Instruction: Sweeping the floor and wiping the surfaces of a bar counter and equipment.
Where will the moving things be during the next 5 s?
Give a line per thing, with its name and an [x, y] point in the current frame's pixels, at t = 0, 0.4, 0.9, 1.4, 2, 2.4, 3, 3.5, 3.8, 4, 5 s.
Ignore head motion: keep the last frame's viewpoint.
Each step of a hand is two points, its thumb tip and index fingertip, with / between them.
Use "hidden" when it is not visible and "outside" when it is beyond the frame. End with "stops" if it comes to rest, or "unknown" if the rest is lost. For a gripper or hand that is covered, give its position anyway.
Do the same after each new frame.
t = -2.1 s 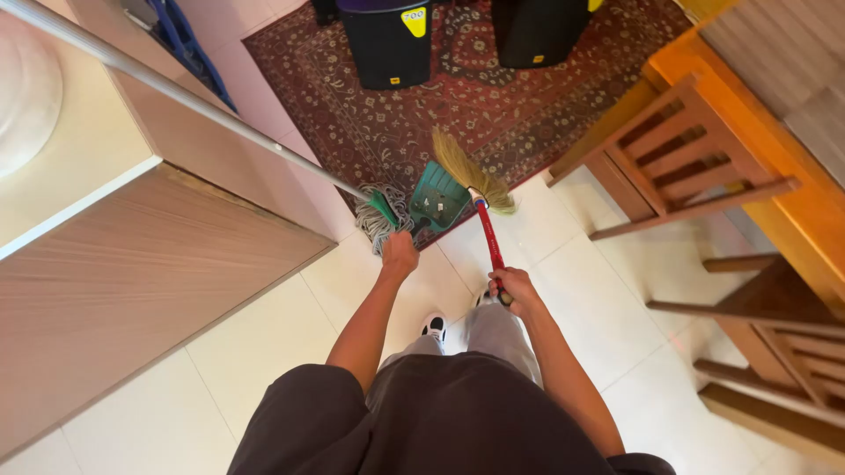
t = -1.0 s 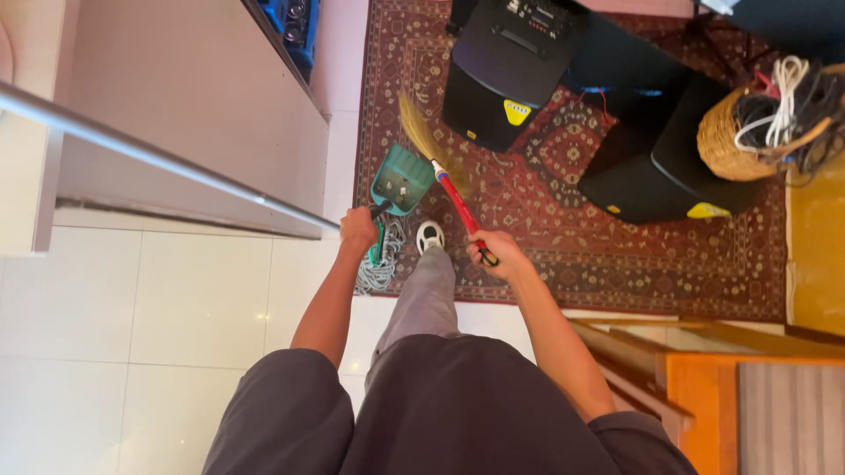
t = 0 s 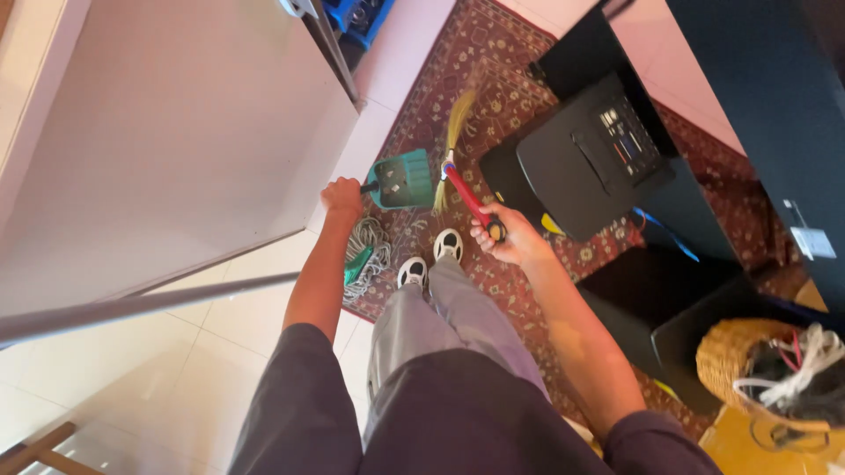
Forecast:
straw broom with red handle: [449, 166] [424, 156] [418, 134] [402, 127] [391, 134] stops
green dustpan: [400, 181] [386, 155] [369, 131] [349, 138] [331, 122] [366, 136] stops
folded brown cloth: hidden hidden hidden hidden hidden outside outside outside outside outside [724, 55]
left hand: [352, 195]/[351, 190] [355, 164]/[350, 154] [347, 136]/[349, 132] [339, 127]/[339, 111] [326, 115]/[321, 100] [423, 89]/[423, 64] outside outside outside outside [673, 66]/[644, 41]
right hand: [482, 205]/[479, 220] [432, 144]/[430, 162] [383, 107]/[380, 121] [348, 84]/[338, 96] [341, 81]/[332, 86] [448, 70]/[447, 66] outside outside outside outside [733, 106]/[761, 54]

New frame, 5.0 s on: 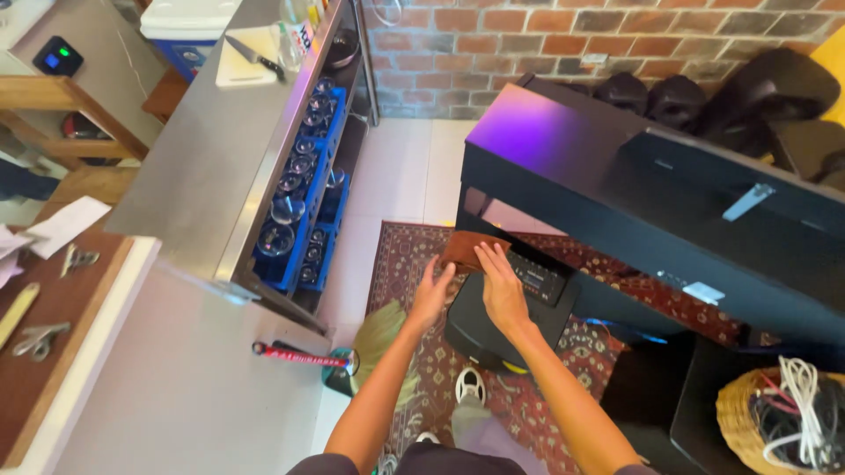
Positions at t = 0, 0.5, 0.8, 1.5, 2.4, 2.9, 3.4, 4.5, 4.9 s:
folded brown cloth: [473, 251] [411, 344] [427, 415] outside outside outside outside outside outside
left hand: [451, 266]/[439, 255] [405, 357]/[392, 330] [445, 465]/[420, 419] outside outside outside outside outside outside
right hand: [490, 276]/[479, 248] [416, 395]/[422, 357] [450, 414]/[427, 397] outside outside outside outside outside outside

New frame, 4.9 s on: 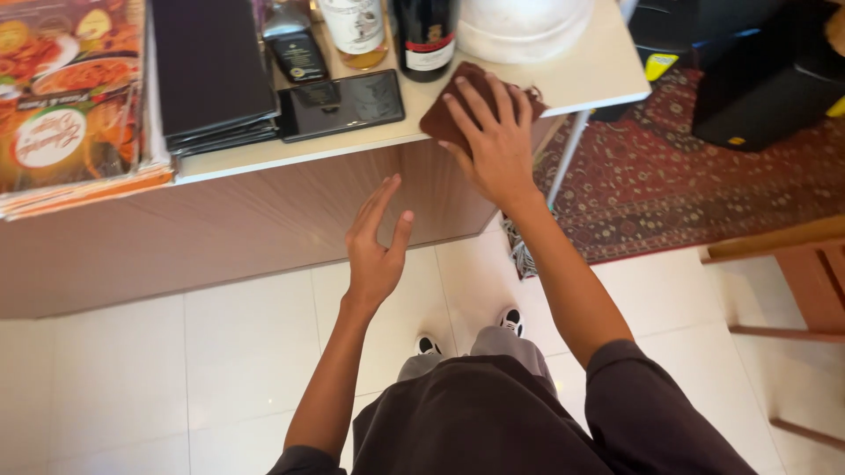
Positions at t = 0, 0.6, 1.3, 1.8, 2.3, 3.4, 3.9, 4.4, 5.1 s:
folded brown cloth: [475, 108] [594, 86] [511, 113] [580, 81] [491, 107] hidden hidden hidden [480, 115]
left hand: [409, 213]/[399, 180] [454, 207]/[445, 175] [490, 234]/[477, 204] [412, 241]/[406, 210] [354, 247]/[353, 221] [393, 225]/[388, 207] [377, 241]/[369, 225] [365, 236]/[357, 221] [355, 235]/[348, 223]
right hand: [448, 138]/[458, 92] [580, 124]/[591, 75] [493, 146]/[492, 97] [565, 102]/[583, 67] [461, 119]/[485, 87] unknown

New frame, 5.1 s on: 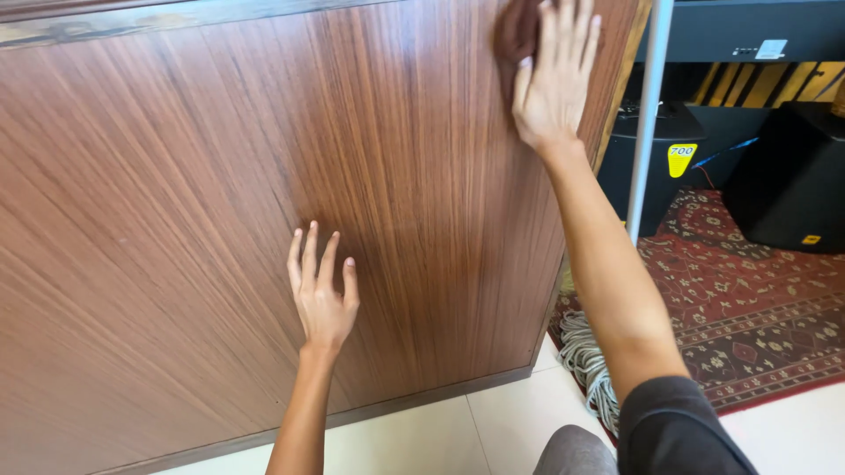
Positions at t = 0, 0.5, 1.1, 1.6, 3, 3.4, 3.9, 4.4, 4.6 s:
folded brown cloth: [528, 33] [392, 222] [628, 0] [504, 266] [270, 46] [403, 18] [637, 46] [424, 194] [419, 219]
left hand: [347, 260]/[336, 235] [333, 263]/[316, 234] [337, 265]/[317, 239] [339, 264]/[318, 237] [335, 269]/[317, 238] stops
right hand: [513, 65]/[533, 19] [391, 243]/[358, 220] [598, 13]/outside [485, 282]/[510, 251] [258, 79]/[235, 19] [385, 58]/outside [601, 80]/[646, 31] [409, 228]/[396, 194] [425, 238]/[390, 217]

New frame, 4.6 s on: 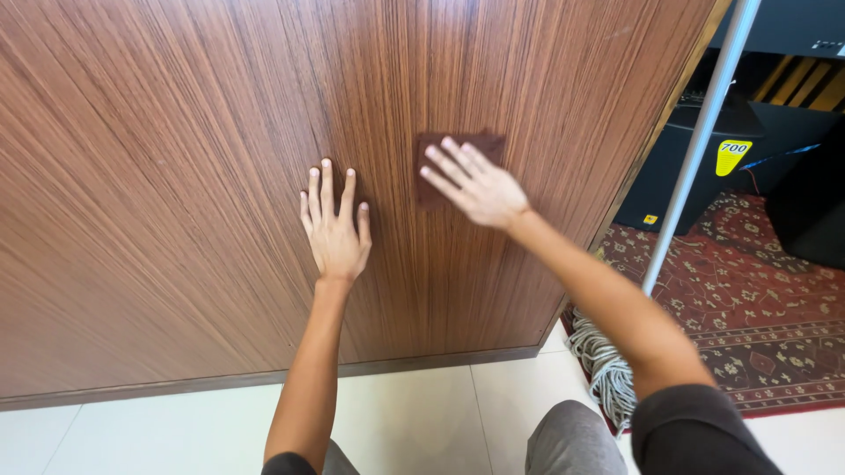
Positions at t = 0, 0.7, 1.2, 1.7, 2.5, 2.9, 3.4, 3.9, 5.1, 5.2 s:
folded brown cloth: [457, 166] [365, 134] [370, 164] [399, 136] [449, 86] [408, 161] [373, 224] hidden [476, 155] [463, 204]
left hand: [365, 204]/[350, 169] [332, 212]/[319, 183] [332, 218]/[320, 190] [334, 218]/[323, 192] [355, 223]/[342, 197] [329, 234]/[316, 213] [321, 251]/[307, 232] [350, 240]/[340, 221] [380, 239]/[360, 205] [381, 240]/[361, 206]
right hand: [459, 188]/[428, 160] [347, 175]/[330, 127] [379, 183]/[336, 166] unknown

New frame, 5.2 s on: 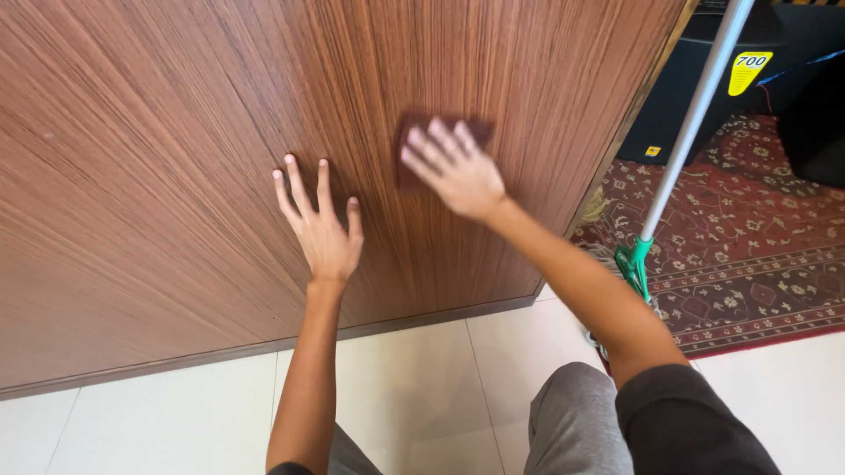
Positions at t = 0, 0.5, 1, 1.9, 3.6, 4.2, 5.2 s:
folded brown cloth: [442, 149] [528, 47] [646, 16] hidden [372, 119] [321, 93] [325, 140]
left hand: [351, 199]/[322, 161] [350, 198]/[327, 162] [361, 189]/[336, 154] [366, 190]/[339, 153] [390, 112]/[324, 70] [336, 135]/[317, 79] [306, 171]/[345, 137]
right hand: [438, 170]/[407, 146] [538, 46]/[520, 28] [639, 17]/outside unknown

